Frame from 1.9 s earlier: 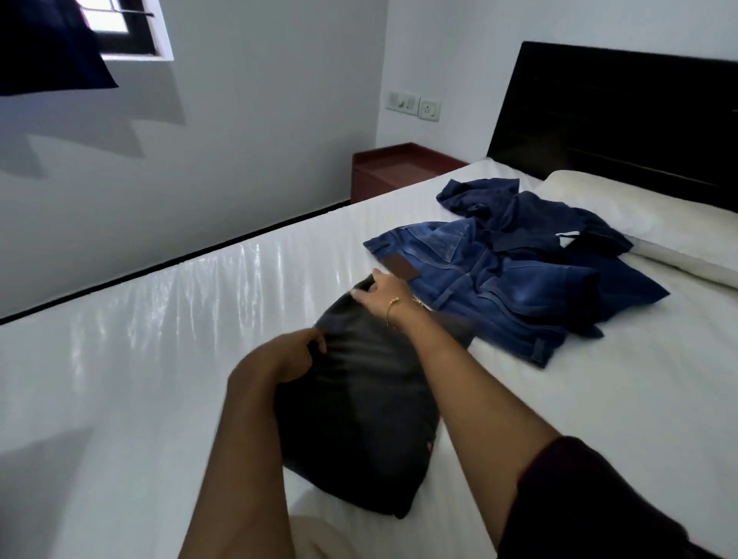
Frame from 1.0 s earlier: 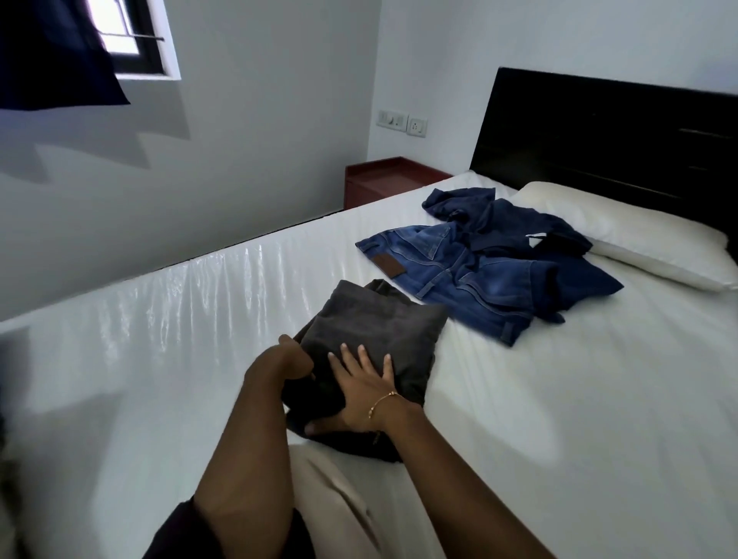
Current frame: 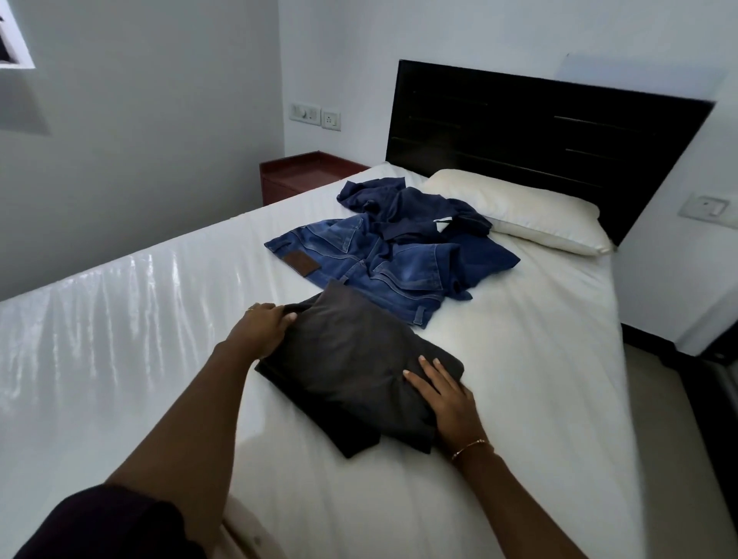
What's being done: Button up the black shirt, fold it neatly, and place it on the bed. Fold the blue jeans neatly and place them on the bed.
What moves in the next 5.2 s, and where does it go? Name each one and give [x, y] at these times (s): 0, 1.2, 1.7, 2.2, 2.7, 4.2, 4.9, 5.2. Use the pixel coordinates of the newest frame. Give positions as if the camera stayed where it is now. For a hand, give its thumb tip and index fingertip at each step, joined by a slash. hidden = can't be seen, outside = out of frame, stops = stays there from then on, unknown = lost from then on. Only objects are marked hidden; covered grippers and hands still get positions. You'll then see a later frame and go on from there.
black collared shirt: [355, 367] [355, 376] [376, 371] [271, 342] outside outside outside outside
left hand: [293, 312]/[286, 314] [288, 352]/[320, 301] [318, 341]/[329, 311] [203, 295]/[212, 306] outside outside outside outside
right hand: [415, 401]/[405, 371] [399, 386]/[398, 378] [434, 367]/[430, 360] [360, 312]/[357, 307] [14, 367]/[79, 352] outside outside [44, 346]/[44, 314]

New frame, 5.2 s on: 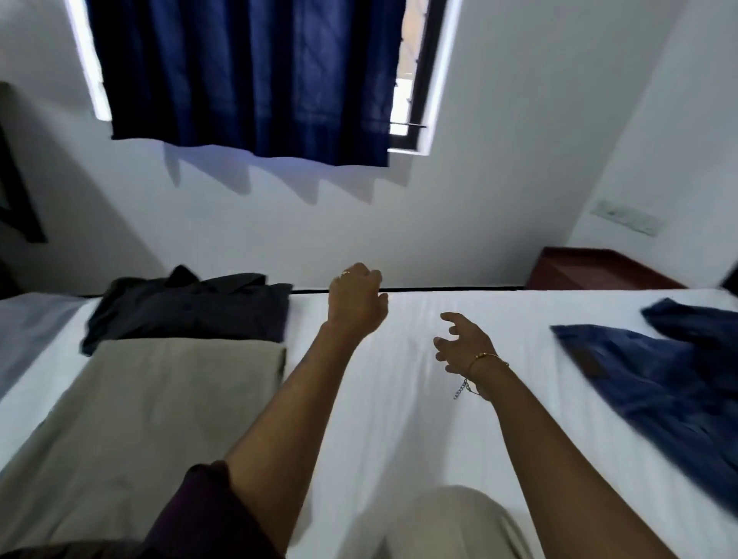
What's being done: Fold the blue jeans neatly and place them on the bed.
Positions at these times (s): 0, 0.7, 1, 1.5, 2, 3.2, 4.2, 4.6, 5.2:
blue jeans: [669, 392] outside outside hidden hidden hidden hidden hidden hidden
left hand: [382, 289]/[376, 276] [683, 440]/[671, 422] outside/[721, 383] outside unknown
right hand: [436, 341]/[437, 318] outside outside outside unknown

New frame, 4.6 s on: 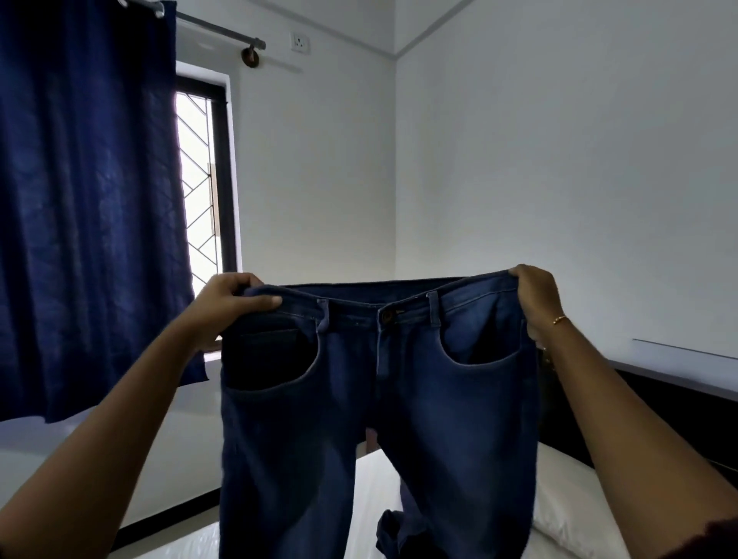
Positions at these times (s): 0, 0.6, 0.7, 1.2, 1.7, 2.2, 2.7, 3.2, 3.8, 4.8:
blue jeans: [381, 409] [374, 397] [377, 395] [371, 442] [385, 458] [393, 473] [387, 470] [360, 435] [368, 410] [509, 434]
left hand: [292, 306]/[273, 305] [297, 288]/[295, 287] [294, 286]/[298, 280] [379, 311]/[383, 306] [392, 319]/[397, 299] [396, 315]/[397, 316] [442, 316]/[417, 290] [419, 270]/[386, 250] [385, 250]/[346, 225] [413, 307]/[396, 297]
right hand: [512, 271]/[508, 281] [469, 288]/[465, 296] [465, 286]/[462, 292] [391, 306]/[400, 288] [406, 313]/[418, 296] [408, 314]/[421, 302] [437, 359]/[444, 369] [413, 433]/[419, 435] [453, 398]/[449, 416] [587, 389]/[570, 383]

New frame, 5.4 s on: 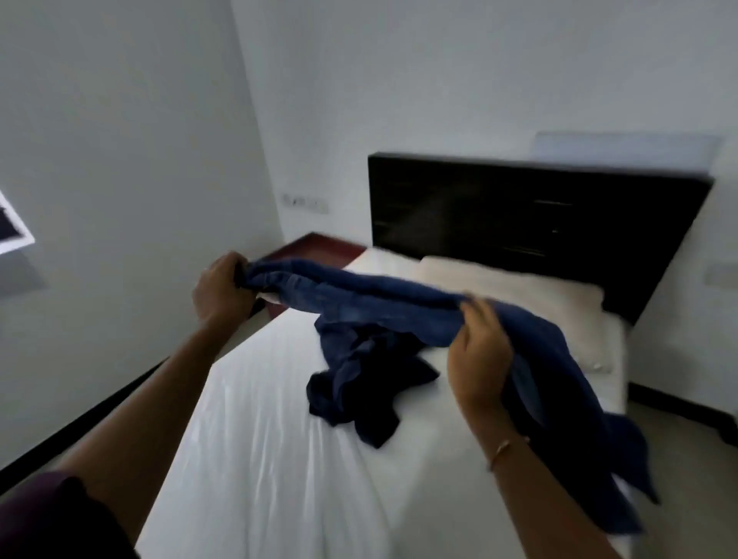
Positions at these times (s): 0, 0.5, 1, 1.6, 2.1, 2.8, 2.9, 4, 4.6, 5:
blue jeans: [444, 317] [344, 514] [241, 558] outside outside outside outside outside outside outside
left hand: [247, 281]/[244, 274] [160, 536]/[151, 534] outside outside outside outside outside/[267, 554] outside outside outside
right hand: [471, 318]/[467, 298] outside outside outside outside outside outside outside outside outside

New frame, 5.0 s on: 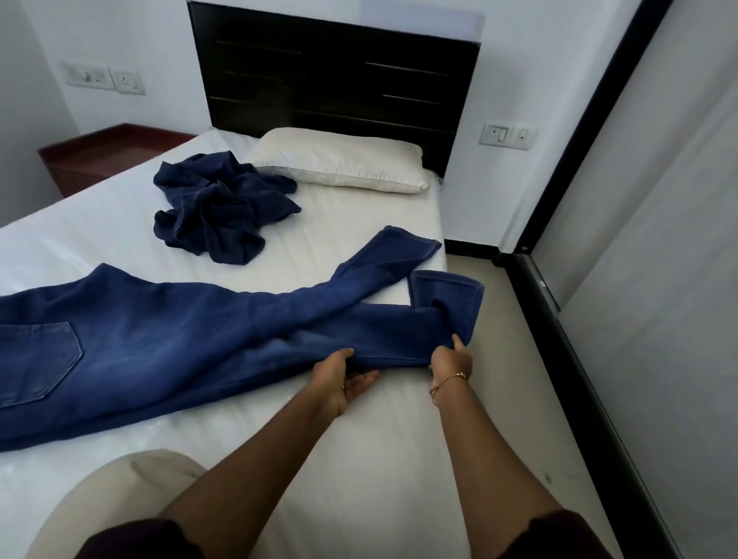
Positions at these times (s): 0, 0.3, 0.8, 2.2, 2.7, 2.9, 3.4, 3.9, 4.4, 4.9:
blue jeans: [196, 340] [203, 338] [217, 353] [231, 369] [230, 357] [233, 353] [222, 365] [219, 349] [209, 348] [236, 357]
left hand: [356, 351]/[356, 357] [362, 344]/[362, 342] [373, 366]/[374, 363] [416, 365]/[418, 373] [404, 402]/[399, 344] [409, 383]/[398, 340] [329, 312]/[326, 303] [323, 262]/[321, 267] [308, 251]/[318, 253] [364, 304]/[352, 306]
right hand: [439, 359]/[455, 334] [454, 321]/[476, 293] [476, 365]/[515, 330] [474, 361]/[461, 348] [471, 317]/[462, 321] [458, 309]/[455, 306] [385, 296]/[399, 285] [369, 293]/[361, 289] [393, 262]/[393, 253] [470, 332]/[464, 324]

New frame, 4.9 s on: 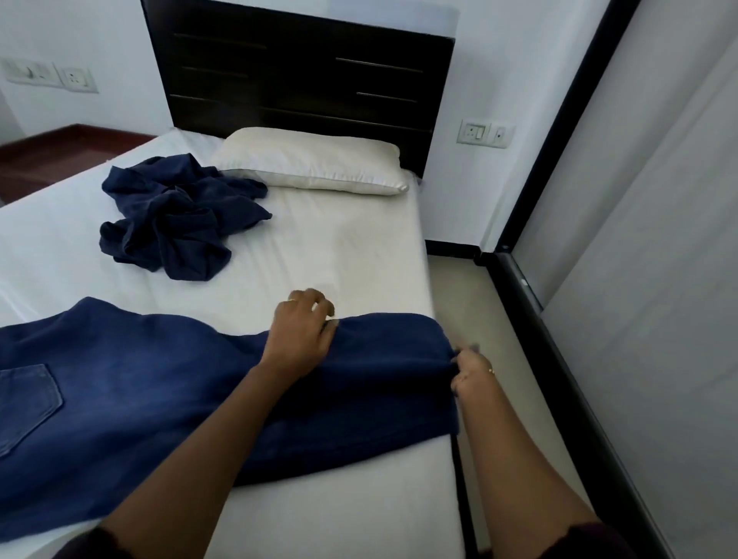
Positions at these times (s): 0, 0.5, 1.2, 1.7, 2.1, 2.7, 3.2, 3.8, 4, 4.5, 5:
blue jeans: [196, 392] [208, 398] [203, 407] [201, 409] [190, 413] [180, 404] [139, 365] [105, 353] [87, 353] [82, 360] [82, 366]
left hand: [342, 323]/[329, 325] [326, 395]/[357, 364] [350, 423]/[347, 421] [365, 488]/[353, 456] [340, 469]/[331, 455] [119, 428]/[89, 396] [47, 378]/[24, 343] outside outside outside outside
right hand: [458, 345]/[452, 336] [481, 368]/[480, 359] [489, 404]/[522, 384] [468, 427]/[479, 412] [337, 412]/[347, 386] [207, 415]/[240, 368] [142, 364]/[178, 324] [59, 407]/[74, 359] [37, 430]/[38, 399] outside outside

